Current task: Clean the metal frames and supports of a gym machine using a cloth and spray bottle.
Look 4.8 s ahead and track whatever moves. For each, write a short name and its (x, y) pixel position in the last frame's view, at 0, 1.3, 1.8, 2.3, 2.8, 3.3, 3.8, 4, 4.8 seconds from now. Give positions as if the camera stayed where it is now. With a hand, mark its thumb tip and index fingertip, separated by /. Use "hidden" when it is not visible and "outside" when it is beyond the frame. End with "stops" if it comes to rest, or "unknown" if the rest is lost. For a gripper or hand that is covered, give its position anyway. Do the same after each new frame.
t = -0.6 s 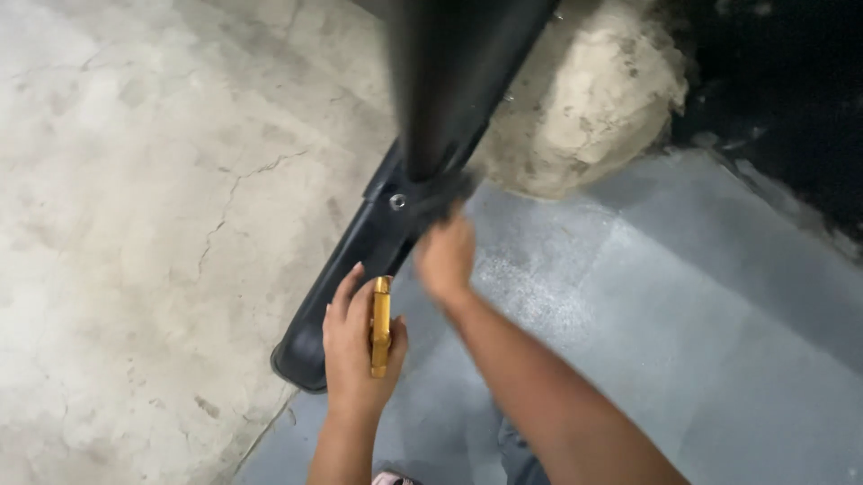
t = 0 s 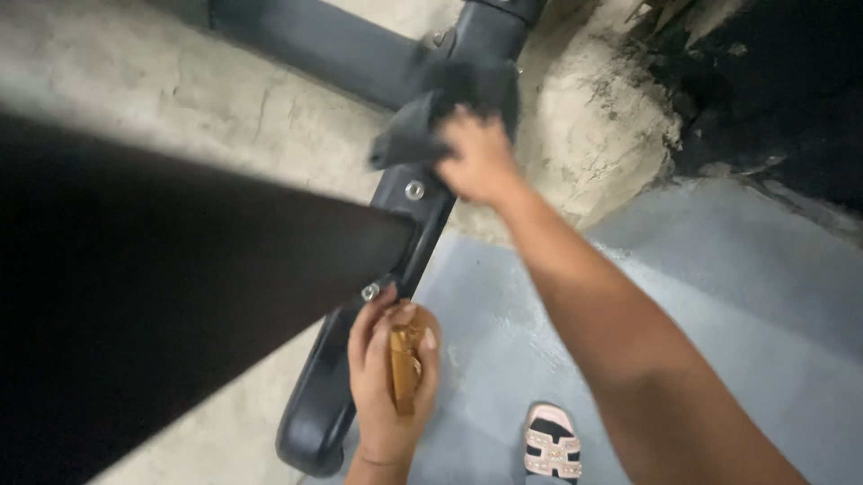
amber spray bottle with gold trigger: (409, 353) (433, 385) outside hidden hidden hidden hidden hidden hidden
dark gray cloth: (448, 110) (434, 176) (569, 322) hidden hidden hidden hidden hidden hidden
left hand: (426, 337)/(405, 312) (453, 364)/(426, 336) outside unknown
right hand: (440, 175)/(432, 138) (425, 235)/(427, 196) (555, 320)/(553, 298) unknown

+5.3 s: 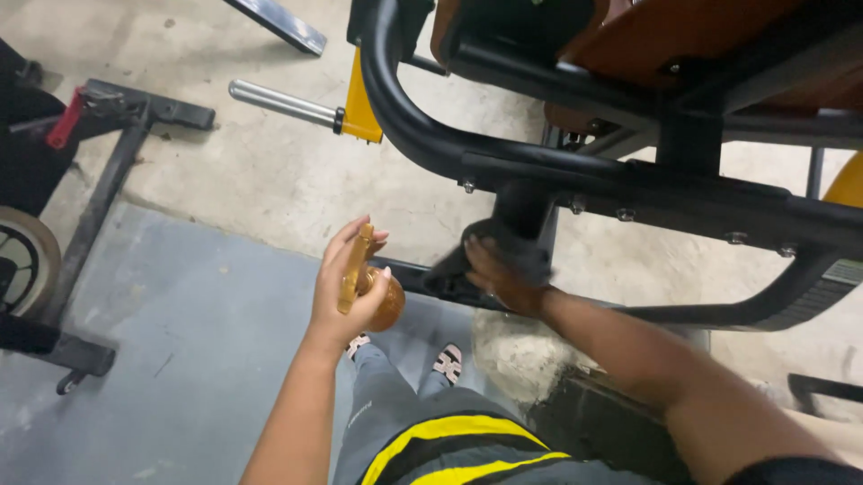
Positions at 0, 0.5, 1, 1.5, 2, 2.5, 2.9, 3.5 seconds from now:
amber spray bottle with gold trigger: (369, 284) (361, 293) (364, 288) (363, 282) (324, 255) (311, 220) (287, 187) (147, 108)
dark gray cloth: (496, 259) (494, 180) (438, 141) (462, 101) (518, 108) (525, 137) (532, 187) (438, 95)
left hand: (382, 274)/(377, 229) (375, 281)/(366, 237) (378, 276)/(368, 232) (379, 270)/(373, 224) (338, 252)/(344, 210) (328, 220)/(337, 180) (299, 188)/(312, 149) (168, 107)/(162, 66)
right hand: (487, 268)/(473, 251) (499, 215)/(481, 180) (418, 143)/(398, 117) (460, 118)/(476, 67) (509, 115)/(549, 72) (514, 146)/(555, 111) (523, 196)/(551, 175) (439, 114)/(457, 110)

